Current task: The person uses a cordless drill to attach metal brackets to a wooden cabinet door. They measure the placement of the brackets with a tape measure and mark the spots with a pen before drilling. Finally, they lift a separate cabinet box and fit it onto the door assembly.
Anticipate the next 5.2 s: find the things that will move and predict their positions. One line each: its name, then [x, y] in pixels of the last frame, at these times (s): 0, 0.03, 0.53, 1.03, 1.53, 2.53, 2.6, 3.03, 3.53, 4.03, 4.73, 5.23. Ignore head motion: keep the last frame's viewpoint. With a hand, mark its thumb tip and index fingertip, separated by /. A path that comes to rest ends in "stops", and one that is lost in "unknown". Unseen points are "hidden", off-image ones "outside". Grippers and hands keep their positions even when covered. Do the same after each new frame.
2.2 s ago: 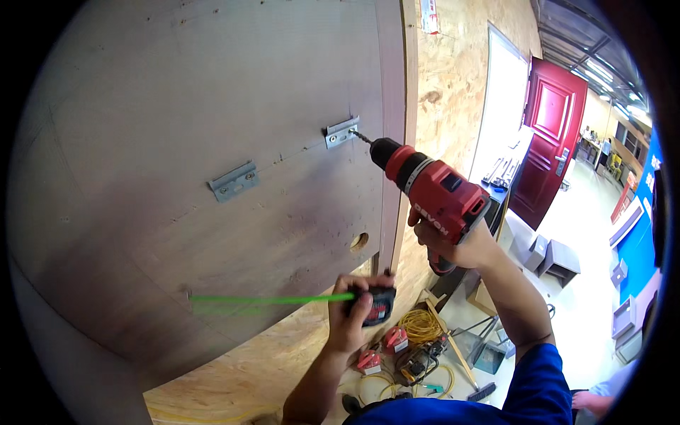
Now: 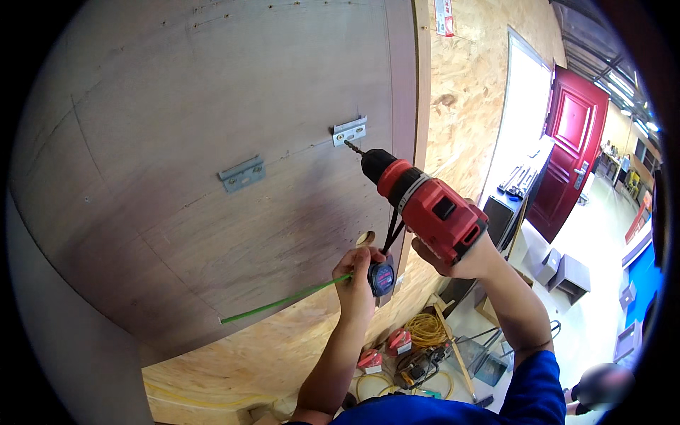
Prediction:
red cordless drill: [431, 209] [427, 209] [427, 205] [433, 197] [445, 200] [445, 192] [446, 192] [438, 198] [444, 217] [482, 237] [427, 207] [428, 197]
black tape measure with green blade: [379, 278] [377, 280] [363, 276] [359, 274] [386, 210] [372, 195] [373, 194] [375, 189] [370, 188] [376, 182] [374, 195] [376, 192]
slotted metal bracket: [348, 132] [348, 132] [348, 132] [348, 132] [348, 132] [335, 151] [337, 150] [343, 145] stops
left hand: [361, 248]/[372, 253] [360, 251]/[371, 256] [344, 253]/[356, 255] [342, 252]/[355, 254] [360, 178]/[372, 171] [334, 166]/[342, 161] [335, 164]/[343, 158] [339, 152]/[350, 148] [338, 153]/[350, 149] [343, 149]/[352, 145] [342, 153]/[352, 151] [346, 155]/[353, 150]
right hand: [419, 243]/[417, 224] [416, 242]/[413, 224] [411, 246]/[413, 225] [417, 247]/[412, 222] [428, 244]/[415, 214] [427, 232]/[418, 216] [426, 231]/[418, 216] [421, 239]/[418, 219] [425, 259]/[420, 240] [451, 240]/[450, 234] [419, 248]/[421, 226] [417, 240]/[418, 216]

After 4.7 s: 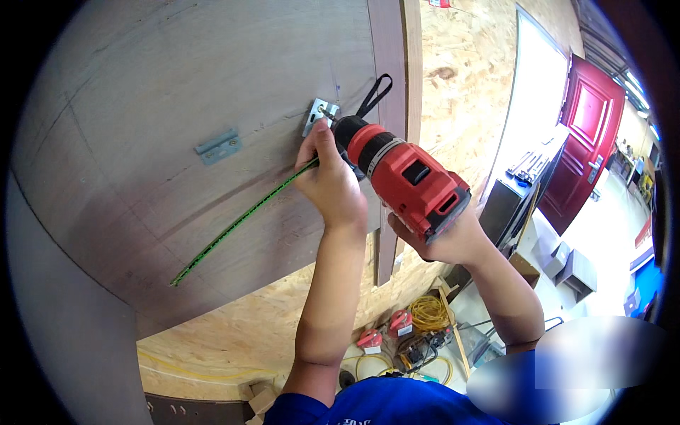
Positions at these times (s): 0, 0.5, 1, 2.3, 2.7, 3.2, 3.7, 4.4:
red cordless drill: [408, 181] [409, 170] [412, 175] [485, 321] [502, 322] [479, 337] [456, 334] outside
black tape measure with green blade: [355, 168] [356, 164] [357, 167] [421, 286] [428, 340] [440, 348] [420, 347] outside
slotted metal bracket: [320, 117] [320, 118] [323, 119] [417, 253] [443, 313] [453, 327] [436, 342] outside
left hand: [319, 125]/[333, 123] [323, 126]/[334, 121] [326, 128]/[334, 124] [410, 260]/[416, 261] [434, 316]/[436, 319] [447, 327]/[448, 329] [426, 329]/[424, 331] outside
right hand: [398, 225]/[400, 202] [396, 217]/[396, 190] [399, 220]/[398, 194] [468, 340]/[469, 321] [471, 345]/[473, 320] [455, 360]/[459, 344] [441, 351]/[447, 336] outside

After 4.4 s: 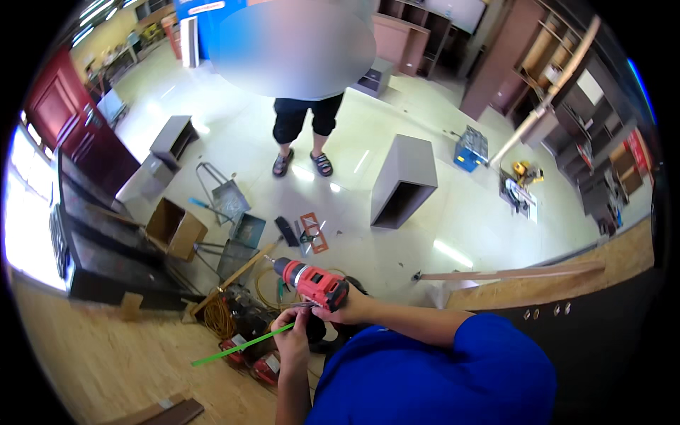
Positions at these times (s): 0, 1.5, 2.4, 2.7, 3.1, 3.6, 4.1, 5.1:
red cordless drill: [316, 285] [460, 227] [418, 192] [326, 224] [250, 310] [220, 286] [81, 411] hidden
black tape measure with green blade: [310, 327] [406, 155] [385, 195] [332, 259] [264, 414] hidden hidden hidden
slotted metal bracket: [305, 306] hidden hidden hidden [234, 343] [210, 317] hidden hidden
left hand: [304, 308]/[307, 311] [412, 163]/[412, 162] [381, 183]/[383, 188] [324, 246]/[326, 242] [238, 419]/[233, 408] unknown
right hand: [316, 311]/[308, 291] [450, 230]/[450, 226] [414, 212]/[407, 201] [344, 230]/[333, 236] [264, 331]/[244, 327] [225, 316]/[196, 297] unknown

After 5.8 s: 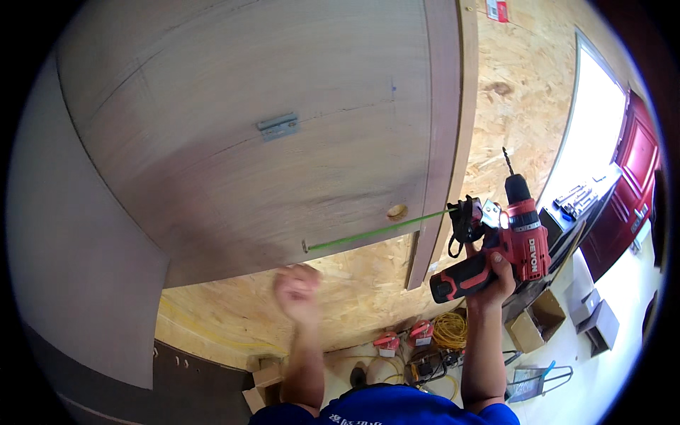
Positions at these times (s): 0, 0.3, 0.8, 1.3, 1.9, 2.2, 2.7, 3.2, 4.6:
red cordless drill: [523, 246] [505, 254] [477, 302] [467, 340] outside outside hidden hidden hidden
black tape measure with green blade: [467, 220] [443, 217] [428, 261] [398, 320] [438, 396] outside outside outside outside
slotted metal bracket: [490, 214] [467, 213] [439, 272] [438, 319] hidden hidden hidden hidden hidden
left hand: [277, 278]/[290, 286] [406, 264]/[390, 265] [422, 275]/[401, 274] [385, 314]/[391, 300] [460, 382]/[462, 378] outside outside outside outside
right hand: [494, 257]/[502, 225] [464, 263]/[475, 228] [439, 319]/[441, 280] [435, 356]/[433, 337] outside/[457, 421] outside unknown

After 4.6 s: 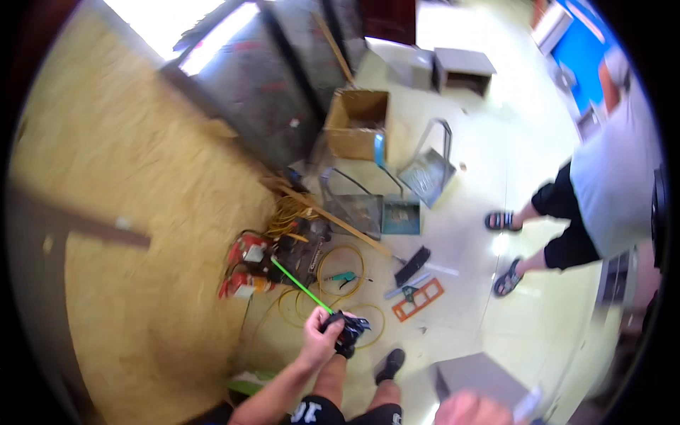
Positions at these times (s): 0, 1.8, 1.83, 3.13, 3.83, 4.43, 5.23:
black tape measure with green blade: [344, 331] [45, 345] [44, 340] hidden hidden hidden hidden
white pen: [528, 403] [41, 314] [39, 308] hidden hidden hidden hidden
left hand: [344, 315]/[329, 320] [40, 338]/[44, 341] [39, 334]/[43, 337] unknown
right hand: outside [40, 308]/[34, 303] [39, 302]/[34, 298] unknown

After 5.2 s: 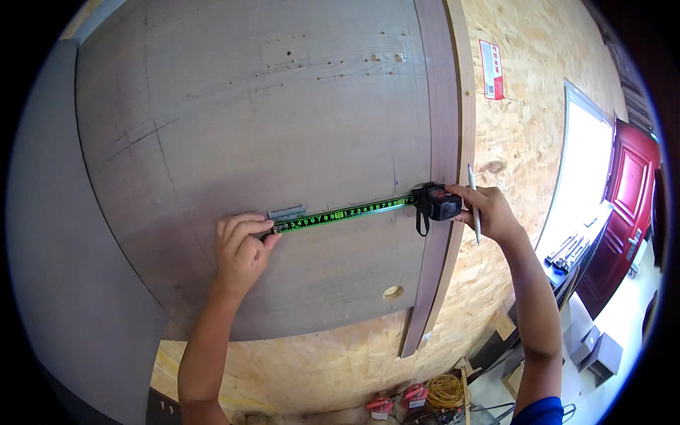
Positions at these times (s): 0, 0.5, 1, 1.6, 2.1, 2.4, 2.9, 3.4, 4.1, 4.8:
black tape measure with green blade: [439, 203] [440, 200] [438, 199] [437, 198] [433, 197] [432, 197] [433, 198] [422, 196] [428, 199] [438, 201]
white pen: [474, 204] [475, 201] [472, 198] [469, 198] [471, 204] [468, 199] [468, 199] [461, 198] [468, 200] [473, 199]
left hand: [276, 234]/[256, 251] [276, 232]/[256, 249] [266, 229]/[247, 248] [266, 225]/[246, 247] [263, 224]/[244, 245] [263, 225]/[244, 245] [263, 225]/[244, 247] [257, 226]/[238, 248] [260, 230]/[244, 251] [268, 231]/[251, 251]
right hand: [454, 221]/[450, 188] [455, 217]/[451, 185] [451, 217]/[445, 182] [448, 215]/[441, 182] [450, 217]/[444, 180] [445, 215]/[439, 185] [446, 214]/[440, 183] [443, 213]/[437, 183] [447, 216]/[441, 186] [452, 217]/[446, 185]

